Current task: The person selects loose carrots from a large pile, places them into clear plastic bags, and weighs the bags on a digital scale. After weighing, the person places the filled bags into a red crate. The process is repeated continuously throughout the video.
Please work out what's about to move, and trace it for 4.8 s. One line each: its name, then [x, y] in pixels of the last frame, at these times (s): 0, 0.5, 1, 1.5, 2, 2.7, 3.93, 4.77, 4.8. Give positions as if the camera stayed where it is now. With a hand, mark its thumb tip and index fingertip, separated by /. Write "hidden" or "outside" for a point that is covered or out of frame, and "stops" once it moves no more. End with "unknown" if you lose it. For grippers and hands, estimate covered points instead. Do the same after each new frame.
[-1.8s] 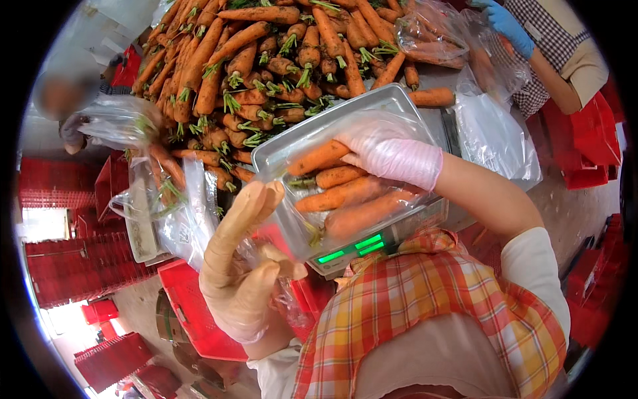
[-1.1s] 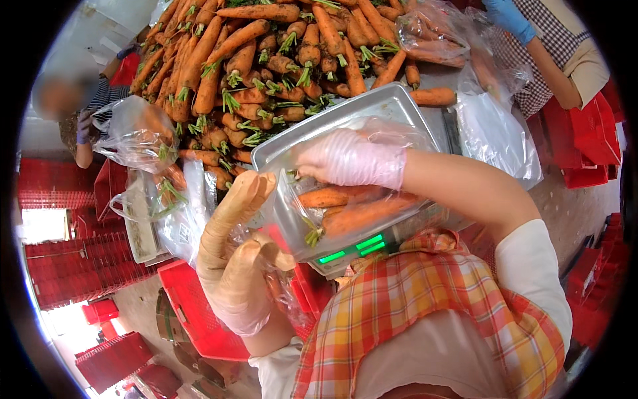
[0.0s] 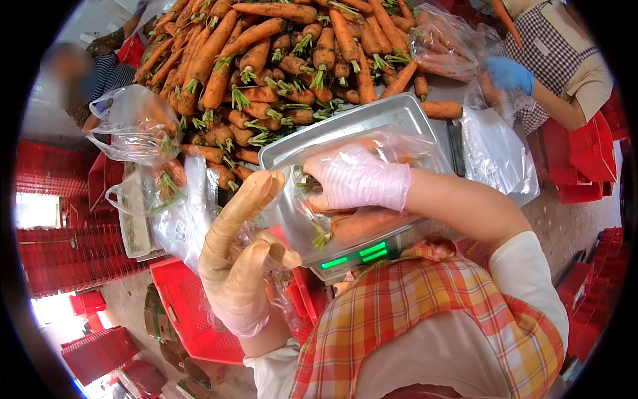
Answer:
clear plastic bag of carrots: [357, 199] [352, 191] [360, 182] [359, 180] [365, 185] [363, 178] [360, 187] [408, 169] [405, 172]
left hand: [266, 250]/[250, 183] [264, 242]/[250, 178] [266, 228]/[251, 170] [272, 209]/[263, 160] [268, 207]/[256, 156] [284, 220]/[265, 156] [284, 118]/[314, 117] [330, 287]/[311, 168] [342, 299]/[315, 171]
right hand: [315, 190]/[316, 177] [347, 150]/[342, 156] [388, 78]/[376, 51] [333, 183]/[329, 180] [304, 180]/[311, 179] [339, 188]/[334, 193] [366, 157]/[358, 140] [380, 212]/[355, 191] [369, 212]/[344, 195]

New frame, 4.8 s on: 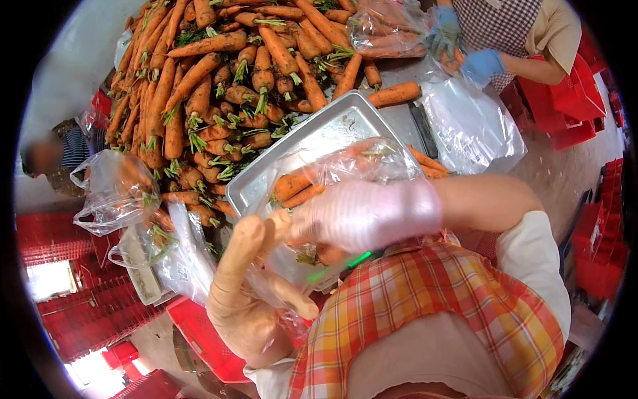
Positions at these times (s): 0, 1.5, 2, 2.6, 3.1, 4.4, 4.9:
clear plastic bag of carrots: [339, 190] [329, 215] [323, 219] [319, 224] [279, 229] [295, 233] [300, 235]
left hand: [267, 331]/[241, 221] [287, 342]/[272, 245] [284, 354]/[265, 261] [292, 350]/[283, 267] [157, 327]/[153, 240] [261, 376]/[235, 259] [239, 372]/[200, 249]
right hand: [325, 229]/[296, 220] [384, 189]/[377, 179] [377, 170]/[363, 164] [377, 180]/[364, 167] [364, 156]/[346, 143] [495, 85]/[475, 31] [359, 190]/[319, 186]

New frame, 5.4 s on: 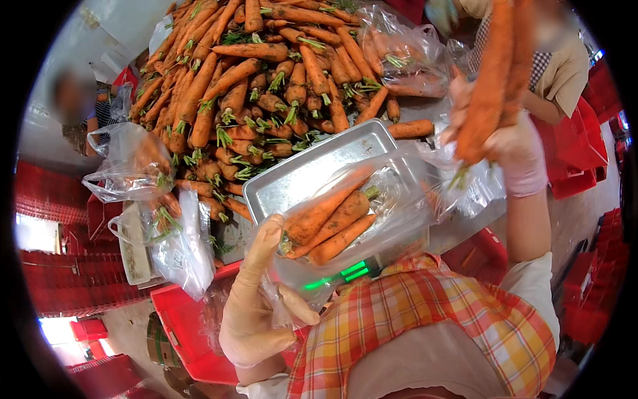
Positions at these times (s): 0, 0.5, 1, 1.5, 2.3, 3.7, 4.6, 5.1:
clear plastic bag of carrots: [339, 214] [388, 203] [386, 201] [388, 201] [329, 249] [348, 288] [391, 179] [385, 171]
long slender carrot: [516, 65] [493, 140] [437, 149] [439, 158] stops
small tapered carrot: [486, 90] [478, 143] [422, 172] stops
medium blunt carrot: hidden [428, 204] [428, 204] [420, 198] [487, 178] [356, 290] [399, 194] [392, 186]
left hand: [291, 346]/[264, 230] [256, 242]/[241, 197] [264, 239]/[216, 191] [239, 236]/[218, 188] [285, 365]/[248, 244] [318, 360]/[179, 305] [241, 236]/[193, 179] [276, 214]/[215, 176]
right hand: [494, 147]/[446, 87] [474, 162]/[463, 144] [442, 165]/[440, 160] [431, 219]/[428, 194] [419, 237]/[410, 156] [506, 175]/[471, 121] [427, 139]/[421, 126] [423, 129]/[427, 126]

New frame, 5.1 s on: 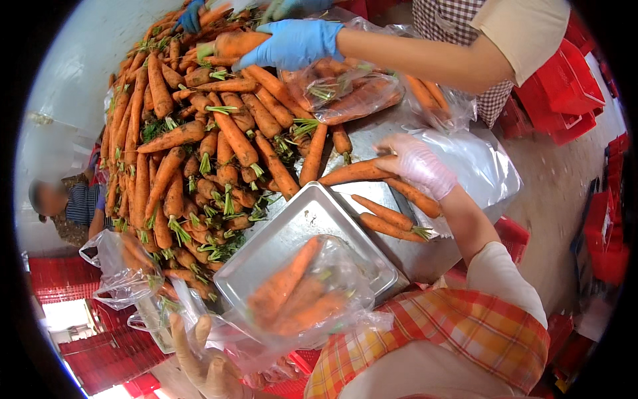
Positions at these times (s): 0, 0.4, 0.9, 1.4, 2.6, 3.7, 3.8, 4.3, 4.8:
clear plastic bag of carrots: [304, 294] [287, 295] [281, 310] [273, 331] [289, 372] [273, 338] [276, 331] [279, 332] [259, 371]
medium blunt carrot: [311, 313] [308, 318] [297, 328] [288, 347] [300, 378] hidden hidden hidden hidden
tapered orange carrot: [313, 156] [309, 154] [355, 145] [343, 248] [332, 235] [289, 322] [295, 313] [298, 313] [289, 335]
left hand: [218, 358]/[173, 319] [231, 352]/[193, 312] [234, 347]/[202, 305] [215, 347]/[179, 314] [252, 359]/[176, 355] outside/[213, 389] outside/[215, 389] outside/[215, 389] outside/[215, 393]
right hand: [379, 161]/[385, 149] [300, 153]/[309, 153] [387, 126]/[369, 113] [369, 263]/[350, 242] [362, 249]/[370, 207] [318, 308]/[312, 291] [334, 297]/[335, 276] [322, 313]/[318, 285] [309, 331]/[292, 310]

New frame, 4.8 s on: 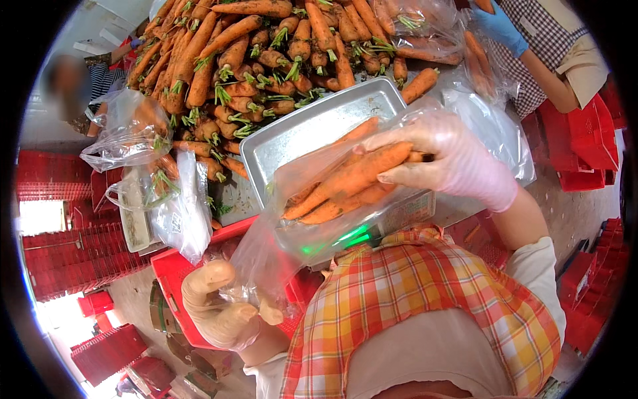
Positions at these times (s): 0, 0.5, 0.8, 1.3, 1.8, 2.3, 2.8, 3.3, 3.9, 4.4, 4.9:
clear plastic bag of carrots: [334, 185] [334, 182] [330, 177] [328, 176] [324, 187] [328, 192] [330, 183] [341, 183] [346, 177] [335, 183] [335, 183]
tapered orange carrot: [359, 175] [386, 177] [489, 70] [428, 123] [423, 111] [426, 116] stops
long pointed carrot: [363, 11] [363, 11] [363, 11] [363, 11] [363, 11] [363, 11] [361, 6] [359, 1] [377, 33] [391, 59] [383, 62]
left hand: [247, 312]/[209, 256] [256, 305]/[203, 236] [231, 260]/[208, 201] [154, 175]/[154, 139] [200, 154]/[174, 124] [243, 147]/[226, 133] [261, 132]/[254, 121] [274, 133]/[269, 120] [290, 114]/[286, 96] [211, 74]/[195, 63] [207, 57]/[202, 58]
right hand: [386, 171]/[372, 145] [407, 125]/[391, 102] [530, 87]/[508, 80] [458, 121]/[455, 122] [430, 118]/[423, 107] [361, 48]/[367, 28] [352, 2]/outside [366, 33]/[348, 10] [423, 43]/[406, 42] [409, 84]/[395, 67] [399, 79]/[400, 61]

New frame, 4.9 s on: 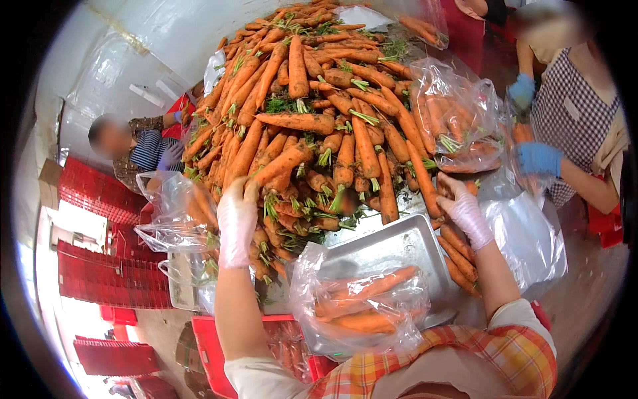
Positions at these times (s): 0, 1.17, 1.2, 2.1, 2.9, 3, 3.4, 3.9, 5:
clear plastic bag of carrots: [361, 304] [361, 304] [361, 304] [360, 305] [342, 322] [335, 322] [350, 314] [356, 307] [368, 323]
thick dirty carrot with green stem: hidden [381, 187] [388, 186] [461, 226] [397, 324] [360, 356] [365, 305] [335, 350] [349, 372]
left hand: [254, 181]/[250, 177] [365, 215]/[355, 182] [363, 216]/[354, 183] [273, 299]/[253, 266] [254, 340]/[257, 306] [255, 338]/[261, 306] [264, 339]/[268, 311] [275, 344]/[266, 311] outside/[282, 360]
right hand: [438, 198]/[441, 175] [445, 127]/[396, 124] [435, 139]/[394, 130] [479, 223]/[461, 160] [365, 344]/[371, 308] [343, 365]/[342, 336] [388, 307]/[397, 276] [404, 307]/[406, 272] [450, 333]/[456, 321]

